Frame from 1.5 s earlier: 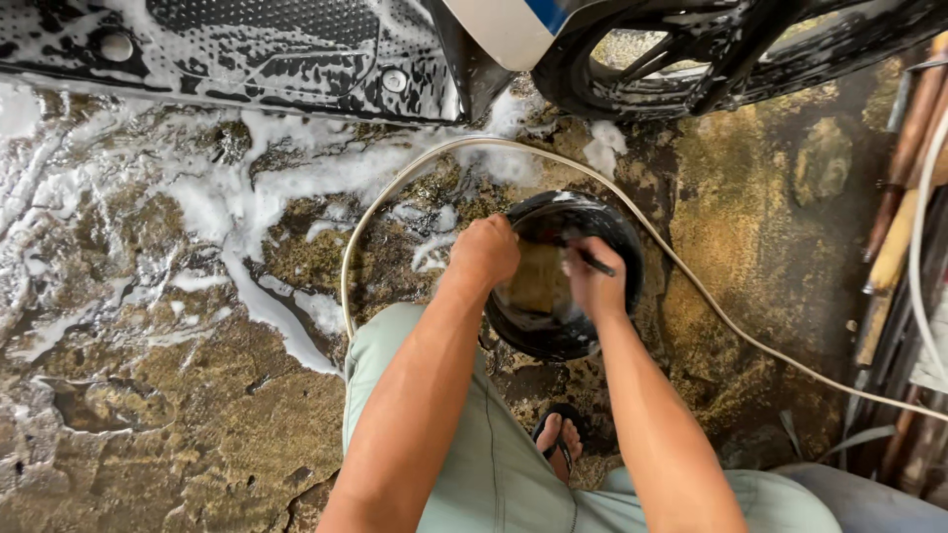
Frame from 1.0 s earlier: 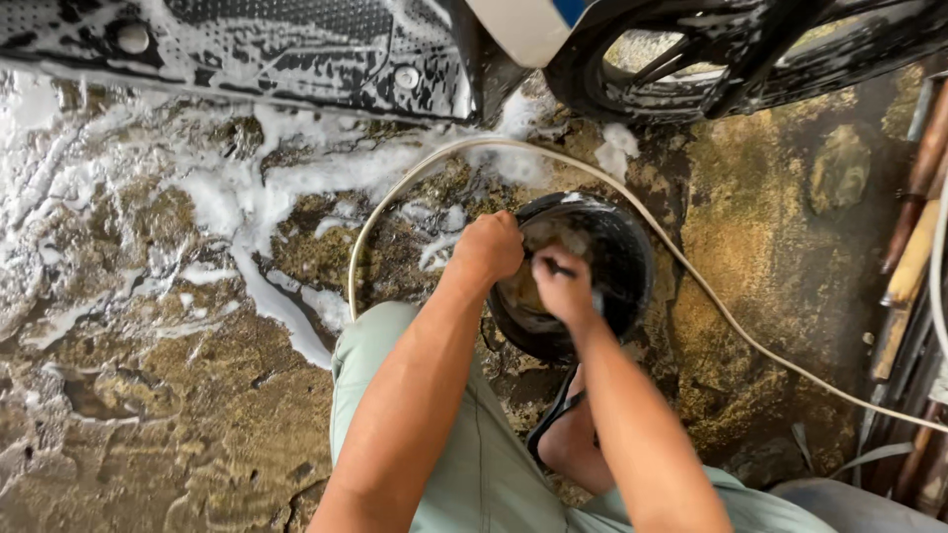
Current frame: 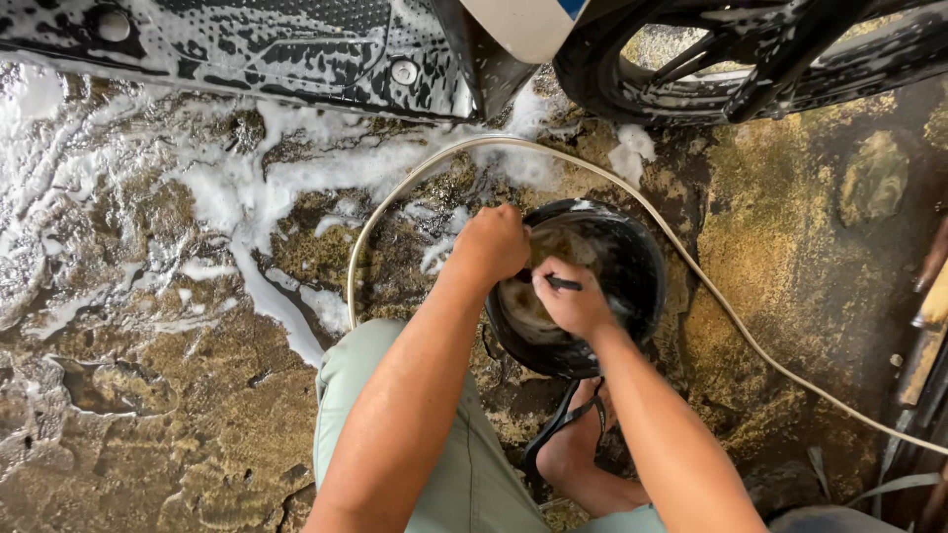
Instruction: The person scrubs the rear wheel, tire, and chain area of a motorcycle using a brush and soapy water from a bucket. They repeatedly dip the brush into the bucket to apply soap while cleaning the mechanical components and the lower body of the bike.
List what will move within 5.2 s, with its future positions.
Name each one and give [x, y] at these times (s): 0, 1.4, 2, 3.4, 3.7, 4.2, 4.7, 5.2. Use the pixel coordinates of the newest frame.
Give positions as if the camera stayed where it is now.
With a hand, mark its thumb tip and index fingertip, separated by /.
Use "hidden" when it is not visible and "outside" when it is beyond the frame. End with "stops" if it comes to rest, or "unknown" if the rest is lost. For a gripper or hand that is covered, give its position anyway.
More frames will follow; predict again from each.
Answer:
black detailing brush with red collar: [550, 280] [684, 111] [671, 100] [709, 95] [709, 83] [722, 91] [696, 118] [647, 130]
black plastic bucket: [575, 289] [524, 286] [523, 284] [519, 288] stops
left hand: [524, 225]/[509, 224] [471, 246]/[466, 205] [491, 236]/[466, 203] [494, 235]/[462, 203] [495, 235]/[463, 204] [494, 234]/[462, 201] [483, 231]/[449, 201] [477, 236]/[444, 204]
right hand: [542, 275]/[536, 277] [666, 122]/[654, 112] [664, 114]/[653, 107] [678, 104]/[663, 94] [689, 100]/[675, 85] [704, 97]/[690, 80] [680, 129]/[665, 124] [644, 125]/[638, 115]

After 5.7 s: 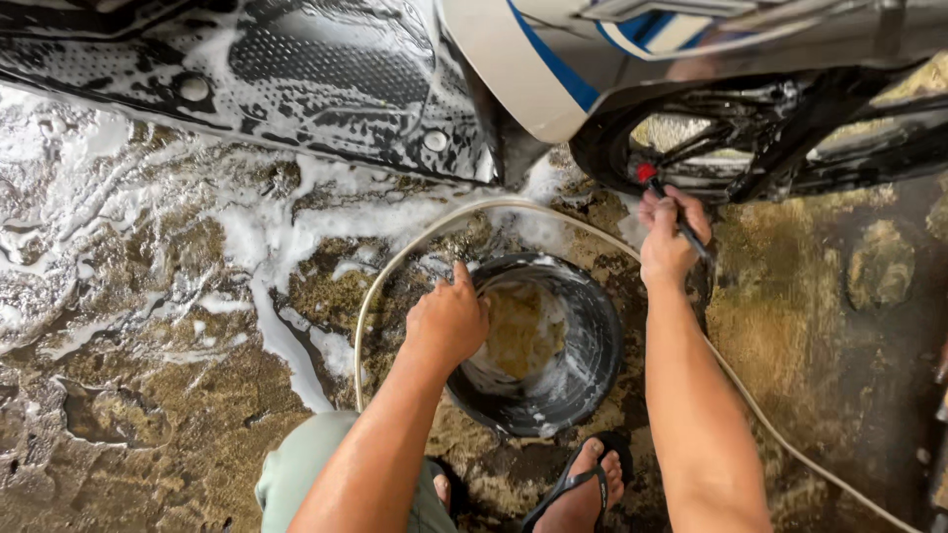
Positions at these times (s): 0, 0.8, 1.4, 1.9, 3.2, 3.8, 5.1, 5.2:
black detailing brush with red collar: [667, 203] [658, 226] [549, 333] [529, 367] [562, 326] [543, 343] [661, 226] [631, 225]
black plastic bucket: [530, 343] [535, 348] [563, 342] [558, 345] [559, 343] [558, 344] [513, 325] [516, 325]
left hand: [483, 303]/[453, 270] [488, 298]/[470, 276] [518, 276]/[508, 255] [516, 287]/[502, 268] [527, 283]/[509, 260] [521, 277]/[505, 254] [463, 288]/[448, 233] [466, 287]/[449, 236]
right hand: [667, 198]/[666, 190] [661, 224]/[652, 215] [531, 331]/[532, 329] [523, 374]/[520, 373] [535, 330]/[532, 331] [528, 338]/[522, 335] [657, 227]/[648, 222] [637, 222]/[626, 220]

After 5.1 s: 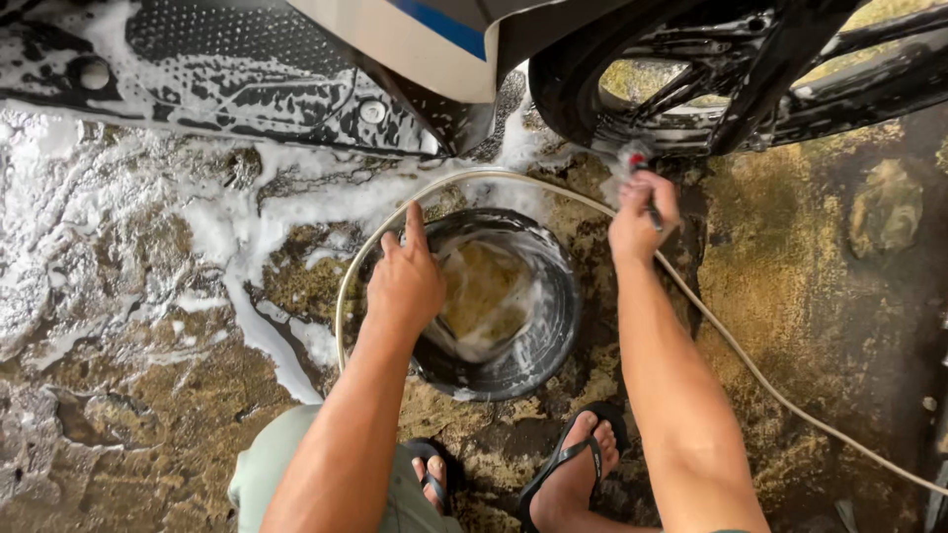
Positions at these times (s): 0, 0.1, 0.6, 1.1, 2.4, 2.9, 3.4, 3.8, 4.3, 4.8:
black detailing brush with red collar: [644, 187] [612, 187] [654, 187] [640, 147] [660, 130] [559, 172] [610, 166] [634, 144] [607, 185] [616, 192]
left hand: [430, 268]/[411, 211] [433, 267]/[413, 214] [453, 274]/[425, 228] [453, 266]/[422, 222] [419, 306]/[392, 262] [422, 274]/[391, 243] [438, 274]/[404, 245] [443, 278]/[406, 245] [439, 276]/[397, 248] [442, 282]/[400, 251]
right hand: [639, 188]/[630, 183] [618, 183]/[606, 183] [649, 181]/[639, 180] [642, 155]/[629, 152] [640, 146]/[615, 153] [552, 179]/[544, 178] [606, 171]/[586, 161] [643, 154]/[639, 140] [615, 178]/[607, 169] [619, 182]/[607, 178]

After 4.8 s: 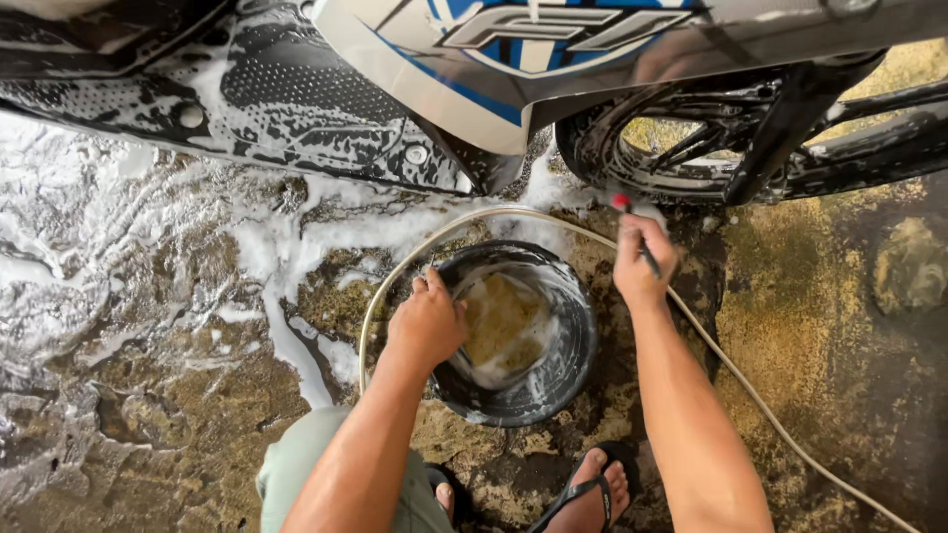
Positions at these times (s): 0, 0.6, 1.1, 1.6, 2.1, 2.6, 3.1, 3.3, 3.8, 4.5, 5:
black detailing brush with red collar: [634, 231] [608, 225] [577, 218] [655, 232] [634, 208] [642, 199] [649, 152] [663, 153] [671, 146] [641, 185] [635, 166]
right hand: [637, 221]/[626, 217] [601, 226]/[591, 220] [580, 228]/[575, 226] [637, 235]/[632, 233] [639, 199]/[620, 196] [645, 195]/[637, 188] [652, 149]/[633, 147] [667, 148]/[649, 138] [677, 125]/[660, 116] [642, 189]/[626, 192] [639, 172]/[626, 167]

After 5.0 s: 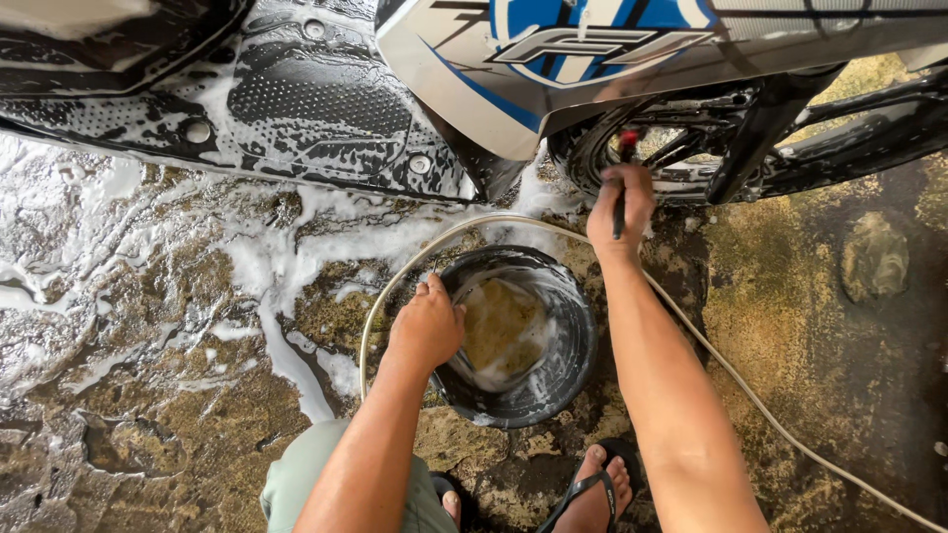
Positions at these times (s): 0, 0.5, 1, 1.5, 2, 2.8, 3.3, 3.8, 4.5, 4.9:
black detailing brush with red collar: [624, 173] [654, 241] [539, 322] [549, 330] [671, 197] [689, 174] [663, 130] [675, 133] [663, 149] [656, 157]
black plastic bucket: [510, 336] [510, 333] [559, 333] [564, 330] [552, 331] [555, 340] stops
left hand: [464, 310]/[429, 281] [454, 297]/[428, 277] [492, 297]/[482, 284] [502, 291]/[489, 277] [482, 304]/[474, 290] [480, 316]/[470, 294] [487, 320]/[479, 292] [482, 323]/[476, 290] [488, 329]/[481, 294] [487, 321]/[479, 291]
right hand: [628, 179]/[615, 174] [657, 239]/[656, 220] [534, 319]/[530, 317] [543, 326]/[535, 329] [683, 222]/[678, 214] [692, 180]/[696, 175] [664, 117]/[664, 107] [689, 101]/[677, 87] [740, 128]/[747, 95] [662, 166]/[664, 144]

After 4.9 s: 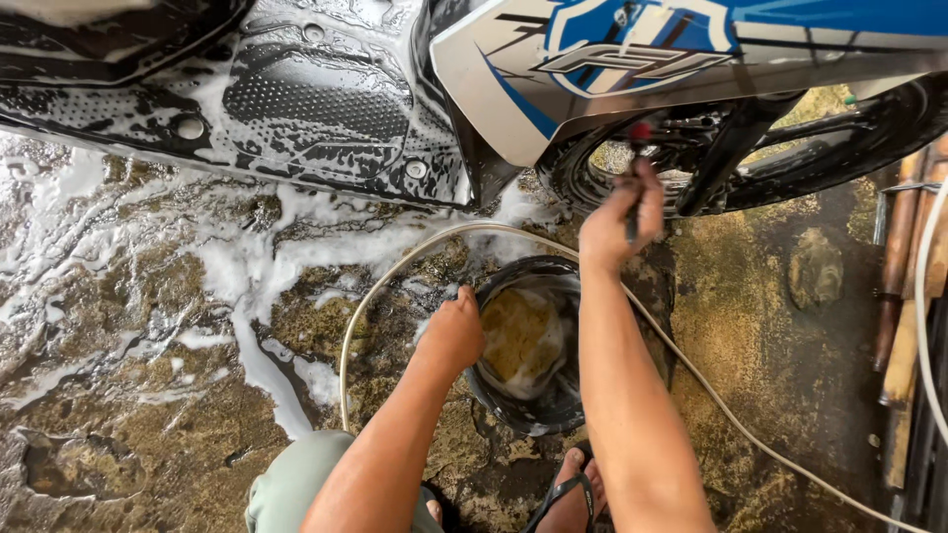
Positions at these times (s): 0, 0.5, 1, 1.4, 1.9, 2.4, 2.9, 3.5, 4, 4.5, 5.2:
black detailing brush with red collar: [635, 170] [675, 177] [623, 204] [632, 289] [516, 336] [507, 355] [506, 318] [757, 230] [773, 202] [746, 194] [726, 192]
black plastic bucket: [541, 345] [538, 342] [529, 332] [524, 325] [523, 326] [521, 331] [517, 332] [521, 332] [519, 337] [524, 337] [531, 336]
left hand: [472, 326]/[463, 297] [467, 319]/[461, 296] [458, 307]/[447, 282] [464, 289]/[450, 281] [466, 293]/[452, 278] [468, 294]/[455, 283] [445, 296]/[433, 297] [469, 277]/[456, 275] [484, 296]/[466, 293] [504, 297]/[483, 295] [482, 300]/[466, 296]
right hand: [640, 178]/[643, 159] [663, 185]/[660, 168] [638, 214]/[628, 197] [634, 288]/[622, 280] [511, 336]/[508, 340] [496, 350]/[490, 357] [494, 324]/[484, 322] [737, 250]/[712, 231] [787, 163]/[769, 142] [747, 197]/[724, 170] [708, 152]/[673, 136]

